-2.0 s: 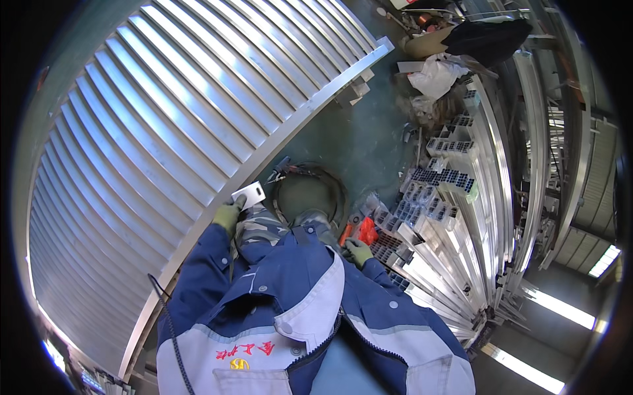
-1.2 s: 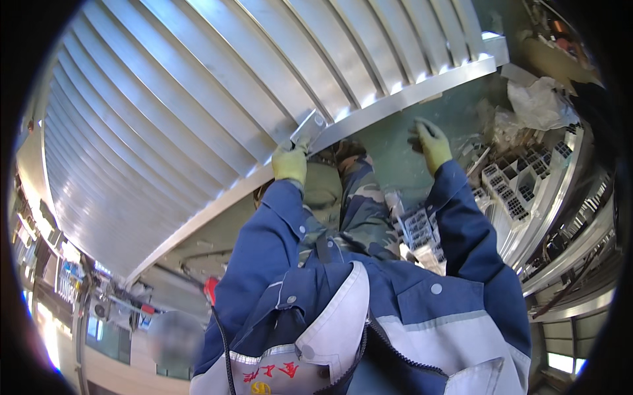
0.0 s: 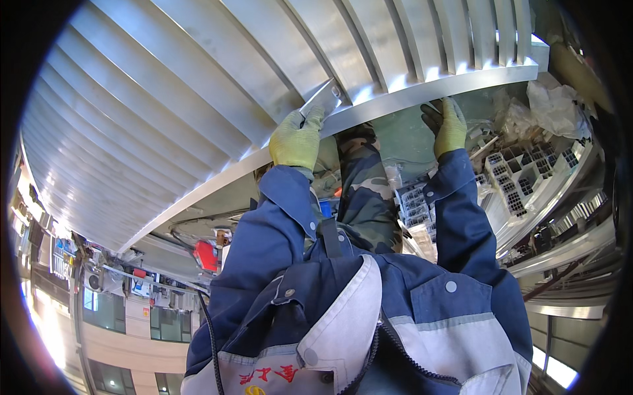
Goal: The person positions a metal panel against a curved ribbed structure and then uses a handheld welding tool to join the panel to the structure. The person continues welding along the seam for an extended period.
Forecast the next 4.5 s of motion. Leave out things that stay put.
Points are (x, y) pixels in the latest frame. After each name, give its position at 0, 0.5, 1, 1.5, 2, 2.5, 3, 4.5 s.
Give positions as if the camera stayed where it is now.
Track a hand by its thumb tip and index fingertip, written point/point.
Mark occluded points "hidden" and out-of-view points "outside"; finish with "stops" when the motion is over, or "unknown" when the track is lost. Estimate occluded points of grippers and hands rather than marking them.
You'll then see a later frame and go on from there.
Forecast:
small slotted metal plate: (321, 100) (325, 97) (327, 95) (327, 95) (329, 95) (330, 95) (330, 96) (364, 82)
left hand: (318, 108)/(313, 118) (321, 104)/(313, 114) (323, 104)/(306, 111) (322, 100)/(304, 109) (331, 105)/(312, 116) (332, 105)/(315, 119) (332, 103)/(313, 112) (369, 91)/(350, 107)
right hand: (446, 97)/(439, 94) (467, 84)/(448, 86) (461, 71)/(454, 96) (460, 72)/(455, 97) (459, 74)/(454, 98) (462, 72)/(454, 95) (461, 73)/(454, 99) (458, 76)/(452, 93)

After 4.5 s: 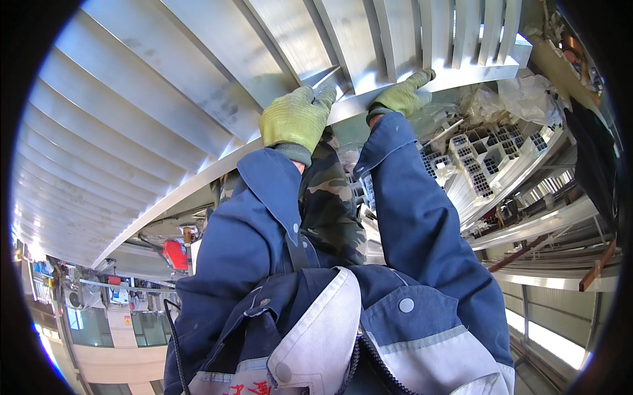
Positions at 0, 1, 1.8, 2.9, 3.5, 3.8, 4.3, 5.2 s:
small slotted metal plate: (327, 81) (330, 82) (324, 87) (304, 107) (304, 168) (243, 180) (218, 271) hidden
left hand: (333, 91)/(312, 108) (340, 93)/(316, 104) (328, 101)/(307, 110) (303, 122)/(295, 137) (302, 175)/(304, 178) (229, 190)/(234, 181) (204, 274)/(210, 264) (368, 202)/(350, 198)
right hand: (431, 71)/(421, 86) (428, 71)/(420, 89) (434, 70)/(424, 90) (427, 69)/(414, 81) (423, 61)/(412, 63) (398, 76)/(400, 76) (300, 167)/(308, 155) (313, 126)/(318, 124)

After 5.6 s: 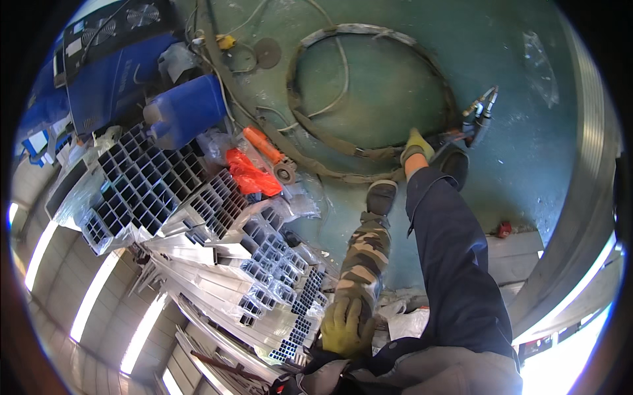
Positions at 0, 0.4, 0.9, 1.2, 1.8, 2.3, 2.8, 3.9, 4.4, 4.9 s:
handheld welding gun with cable: (460, 135) (441, 177) outside hidden hidden hidden hidden (552, 381) (546, 367) (545, 365)
left hand: (370, 320)/(359, 300) (370, 321)/(358, 300) outside outside unknown
right hand: (410, 128)/(416, 143) (395, 179)/(396, 180) (375, 351)/(389, 322) outside unknown

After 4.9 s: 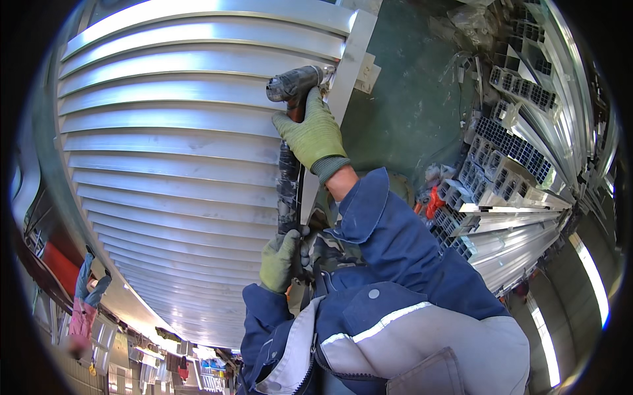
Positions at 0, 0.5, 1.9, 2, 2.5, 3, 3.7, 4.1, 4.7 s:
handheld welding gun with cable: (297, 105) (298, 105) (296, 121) (297, 121) (296, 128) (290, 138) (293, 134) (293, 134) (292, 141)
left hand: (293, 230)/(304, 230) (294, 231)/(305, 232) (294, 248)/(304, 249) (294, 249)/(303, 249) (294, 255)/(301, 254) (290, 260)/(299, 258) stops
right hand: (276, 116)/(309, 93) (277, 117)/(314, 88) (275, 134)/(313, 102) (275, 135)/(313, 102) (273, 144)/(311, 111) (269, 152)/(302, 122) (273, 148)/(307, 120) (274, 150)/(305, 121) (273, 155)/(302, 129)

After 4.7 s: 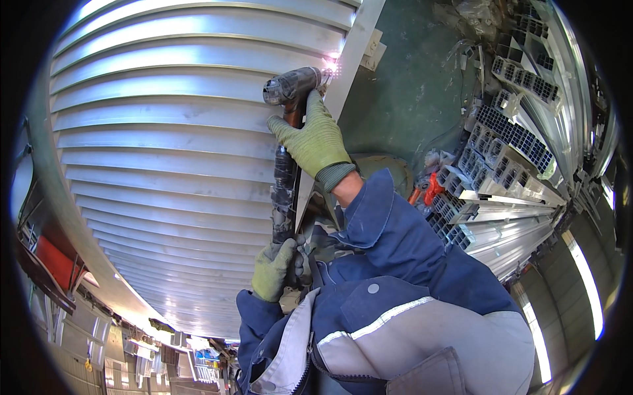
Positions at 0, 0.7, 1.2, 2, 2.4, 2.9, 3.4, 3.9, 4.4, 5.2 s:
handheld welding gun with cable: (294, 108) (293, 118) (292, 124) (287, 134) (288, 135) (289, 137) (288, 141) (287, 148) (286, 155) (283, 167)
left hand: (291, 239)/(300, 240) (291, 247)/(300, 247) (290, 252)/(299, 251) (287, 258)/(295, 257) (287, 255)/(297, 254) (290, 257)/(299, 256) (290, 260)/(297, 259) (290, 265)/(297, 264) (291, 269)/(297, 268) (287, 273)/(294, 271)

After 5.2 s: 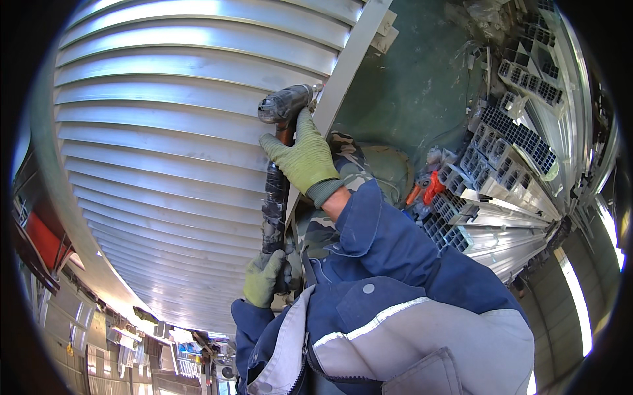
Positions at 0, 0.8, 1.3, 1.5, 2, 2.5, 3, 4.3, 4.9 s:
handheld welding gun with cable: (286, 125) (287, 125) (287, 128) (286, 129) (282, 137) (280, 144) (274, 157) (278, 156) (276, 165)
left hand: (278, 250)/(287, 250) (281, 249)/(288, 249) (280, 251)/(288, 251) (280, 252)/(288, 253) (278, 257)/(287, 258) (276, 262)/(285, 262) (274, 270)/(280, 267) (275, 268)/(284, 266) (274, 272)/(283, 272)
right hand: (262, 141)/(302, 108) (265, 138)/(304, 107) (264, 142)/(301, 111) (264, 144)/(300, 113) (262, 150)/(293, 122) (260, 158)/(289, 128) (252, 174)/(285, 141) (257, 171)/(286, 140) (255, 181)/(287, 148)

